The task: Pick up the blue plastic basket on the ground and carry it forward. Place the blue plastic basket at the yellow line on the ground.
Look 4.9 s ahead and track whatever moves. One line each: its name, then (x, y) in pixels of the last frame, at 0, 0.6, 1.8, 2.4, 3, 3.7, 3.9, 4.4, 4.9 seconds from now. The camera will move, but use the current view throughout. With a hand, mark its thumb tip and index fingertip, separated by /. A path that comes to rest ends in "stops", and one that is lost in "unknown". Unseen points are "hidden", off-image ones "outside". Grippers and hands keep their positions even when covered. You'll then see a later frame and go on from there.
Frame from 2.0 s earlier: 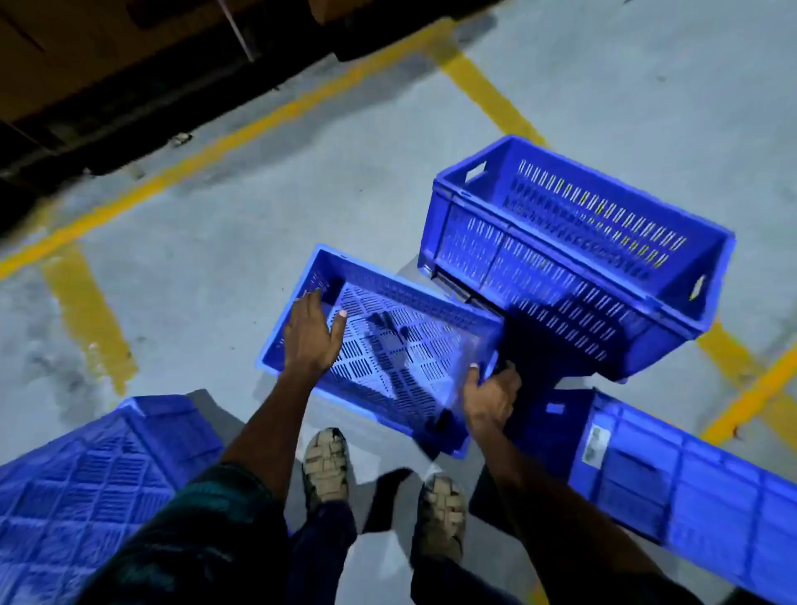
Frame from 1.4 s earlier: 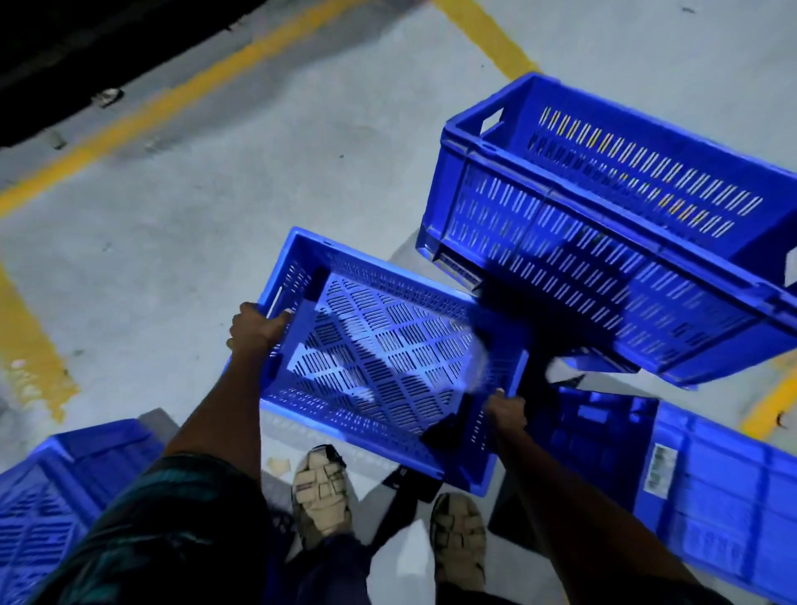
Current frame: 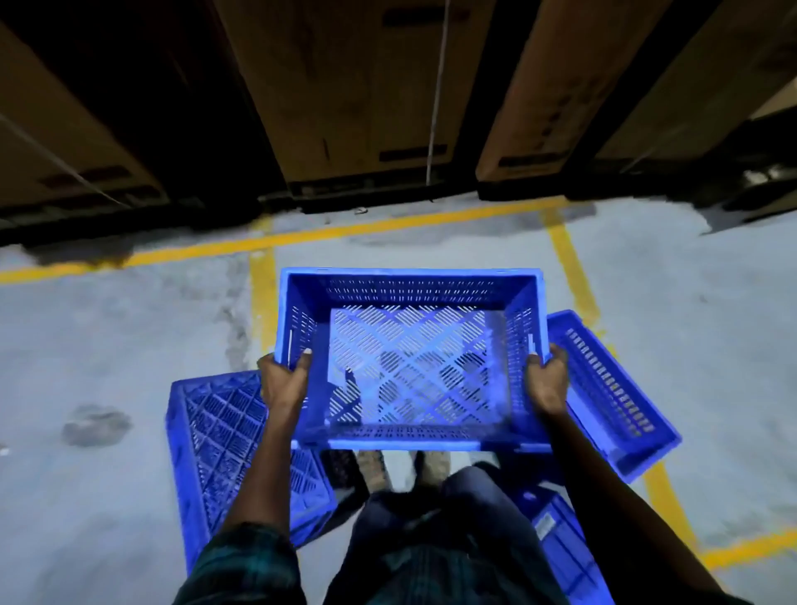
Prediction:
blue plastic basket with lattice bottom: (412, 358) (389, 254) (373, 263) (364, 249) stops
blue plastic basket with solid bottom: (600, 397) (600, 397) (600, 397) (600, 397) (600, 397) (600, 397) (600, 397) (558, 394) (573, 385)
left hand: (309, 349)/(283, 359) (298, 243)/(288, 262) (327, 252)/(315, 259) (353, 204)/(332, 201) (483, 274)/(476, 257) (608, 352)/(604, 334) (585, 351)/(581, 334) (543, 330)/(536, 314) (556, 311)/(542, 310)
right hand: (533, 355)/(544, 350) (482, 210)/(493, 210) (418, 240)/(426, 236) (427, 202)/(438, 193) (562, 348)/(579, 349) (645, 450)/(648, 465) (643, 449)/(655, 468) (636, 464)/(640, 473) (675, 467)/(670, 477)

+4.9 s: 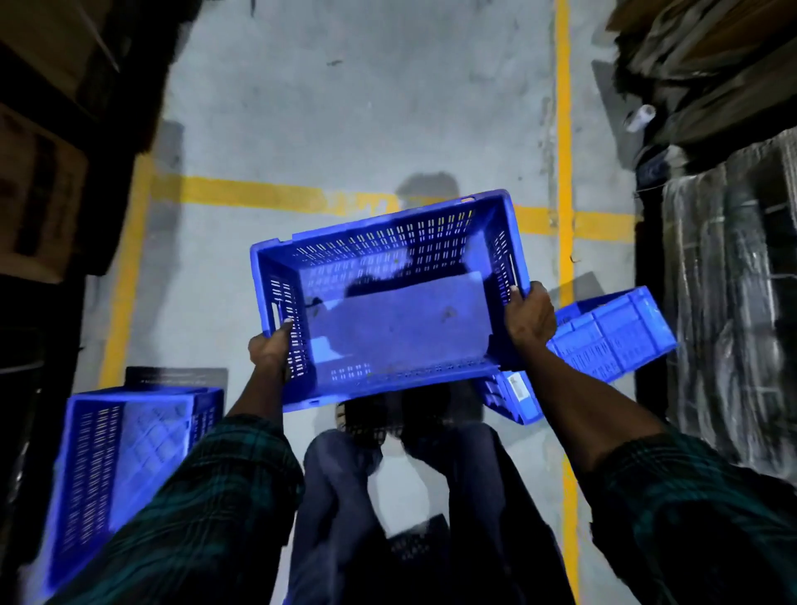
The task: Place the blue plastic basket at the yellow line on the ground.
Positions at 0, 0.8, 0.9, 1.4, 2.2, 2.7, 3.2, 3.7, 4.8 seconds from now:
blue plastic basket with solid bottom: (392, 303) (299, 399) (270, 441) (163, 561) (101, 502) (100, 496) (101, 495) (102, 488) (83, 482)
left hand: (290, 324)/(284, 338) (109, 597)/outside outside outside outside outside outside outside outside
right hand: (519, 290)/(526, 296) (397, 336)/(414, 336) (347, 354)/(369, 352) (99, 473)/(127, 446) (70, 425)/(87, 415) (79, 422)/(80, 411) (142, 410)/(146, 408) (131, 418)/(131, 411) outside

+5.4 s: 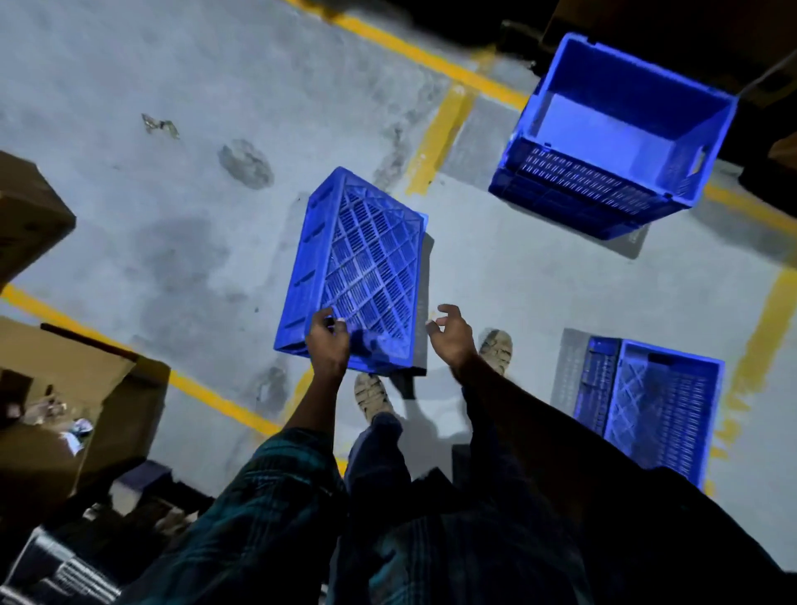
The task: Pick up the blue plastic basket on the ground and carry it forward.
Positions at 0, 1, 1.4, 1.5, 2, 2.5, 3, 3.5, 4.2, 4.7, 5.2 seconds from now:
blue plastic basket with lattice bottom and label: (359, 272) (350, 269) (350, 272) (349, 274) (347, 287) (375, 327) (452, 300) (595, 272) (678, 231) (695, 160) (690, 136)
left hand: (336, 324)/(327, 320) (289, 337)/(275, 336) (297, 344)/(275, 341) (298, 345)/(282, 346) (326, 361)/(328, 356) (374, 342)/(350, 349) (482, 297)/(467, 300) (690, 201)/(696, 205) (658, 156)/(632, 168) (661, 63)/(598, 45) outside/(590, 28)
right hand: (423, 326)/(435, 316) (293, 329)/(326, 322) (306, 340)/(334, 327) (314, 339)/(337, 328) (377, 332)/(379, 324) (437, 348)/(456, 336) (487, 364)/(499, 364) (661, 303)/(663, 312) outside outside outside

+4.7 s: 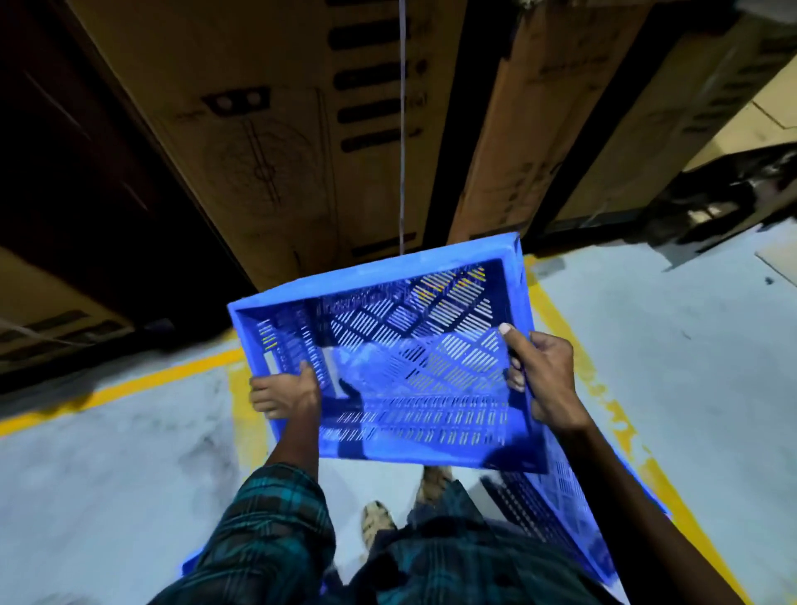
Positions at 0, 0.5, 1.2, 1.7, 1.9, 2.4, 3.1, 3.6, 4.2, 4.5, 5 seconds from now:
blue plastic basket with lattice bottom and label: (392, 362) (383, 334) (377, 321) (359, 313) (361, 317) (361, 320) (348, 322) (351, 318) (349, 317) (349, 310) (340, 311)
left hand: (311, 363)/(265, 381) (253, 331)/(259, 355) (273, 295)/(273, 321) (276, 278)/(270, 299) (281, 289)/(276, 308) (289, 298)/(276, 312) (291, 335)/(278, 344) (292, 340)/(281, 341) (298, 339)/(272, 349) (318, 338)/(294, 337) (363, 365)/(359, 352)
right hand: (498, 327)/(523, 355) (486, 256)/(490, 286) (436, 249)/(442, 250) (420, 254)/(422, 253) (417, 252)/(419, 255) (418, 260)/(424, 261) (423, 293)/(427, 279) (431, 295)/(429, 290) (419, 308)/(440, 295) (414, 319)/(429, 301) (429, 365)/(446, 344)

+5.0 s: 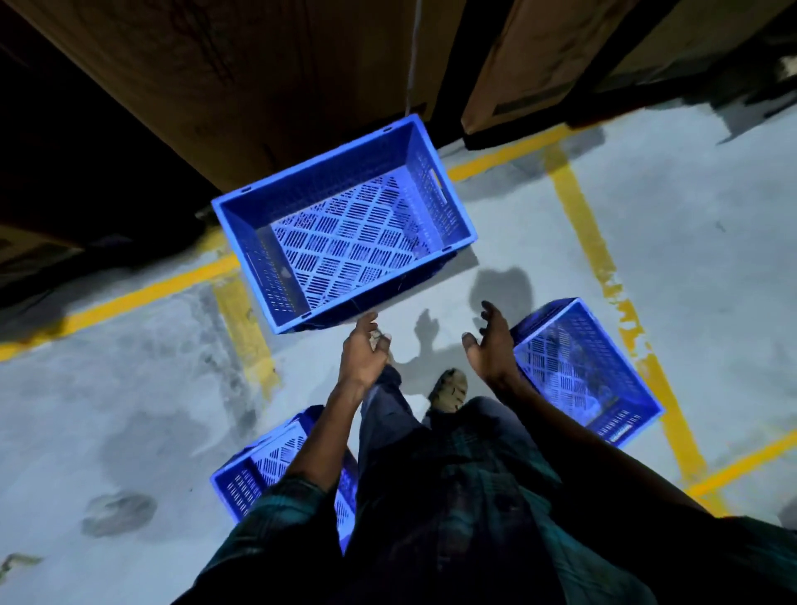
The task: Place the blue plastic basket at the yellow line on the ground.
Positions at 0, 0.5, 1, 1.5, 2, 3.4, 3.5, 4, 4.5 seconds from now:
blue plastic basket with stained lattice bottom: (579, 372) (579, 372) (579, 372) (579, 372) (569, 373) (640, 402) (639, 397) (611, 377) (507, 372)
left hand: (384, 338)/(375, 316) (549, 398)/(547, 381) (653, 409)/(652, 396) (606, 387)/(600, 376) (543, 360)/(528, 344) (586, 370)/(573, 365) (567, 369)/(549, 359) (508, 473)/(499, 456) (397, 520)/(394, 526)
right hand: (465, 335)/(485, 304) (623, 440)/(648, 418) (715, 500)/(737, 498) (659, 467)/(664, 469) (608, 442)/(612, 459) (725, 562)/(733, 553) (735, 558)/(741, 546) (771, 511)/(764, 477) (695, 420)/(678, 387)

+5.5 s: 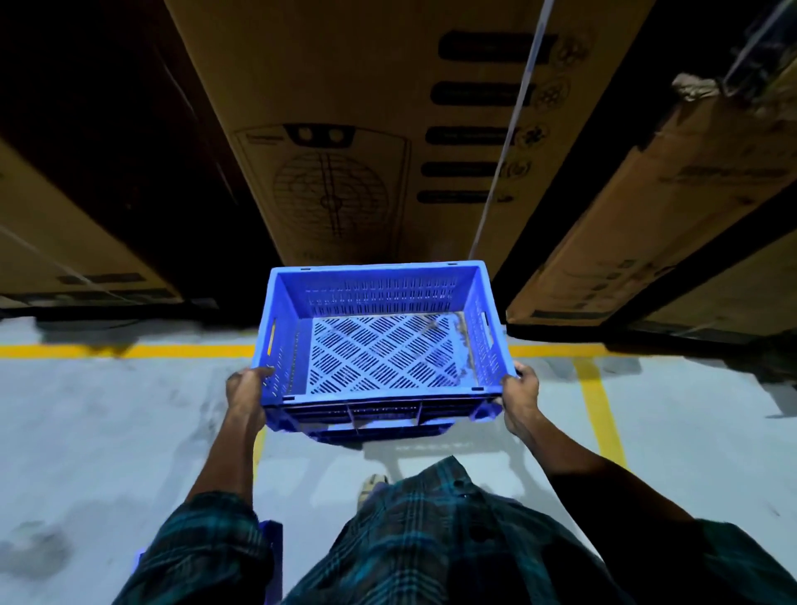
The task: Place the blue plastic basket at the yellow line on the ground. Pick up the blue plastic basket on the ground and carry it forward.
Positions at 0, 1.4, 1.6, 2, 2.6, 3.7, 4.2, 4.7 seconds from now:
blue plastic basket with stained lattice bottom: (384, 347) (379, 333) (377, 334) (373, 337) (368, 341) hidden hidden hidden
left hand: (275, 376)/(269, 373) (277, 384)/(274, 377) (276, 383)/(269, 376) (274, 393)/(267, 386) (303, 423)/(272, 408) outside outside outside
right hand: (507, 383)/(506, 369) (499, 389)/(501, 368) (490, 384)/(494, 364) (474, 390)/(485, 367) (450, 449)/(468, 422) outside outside outside

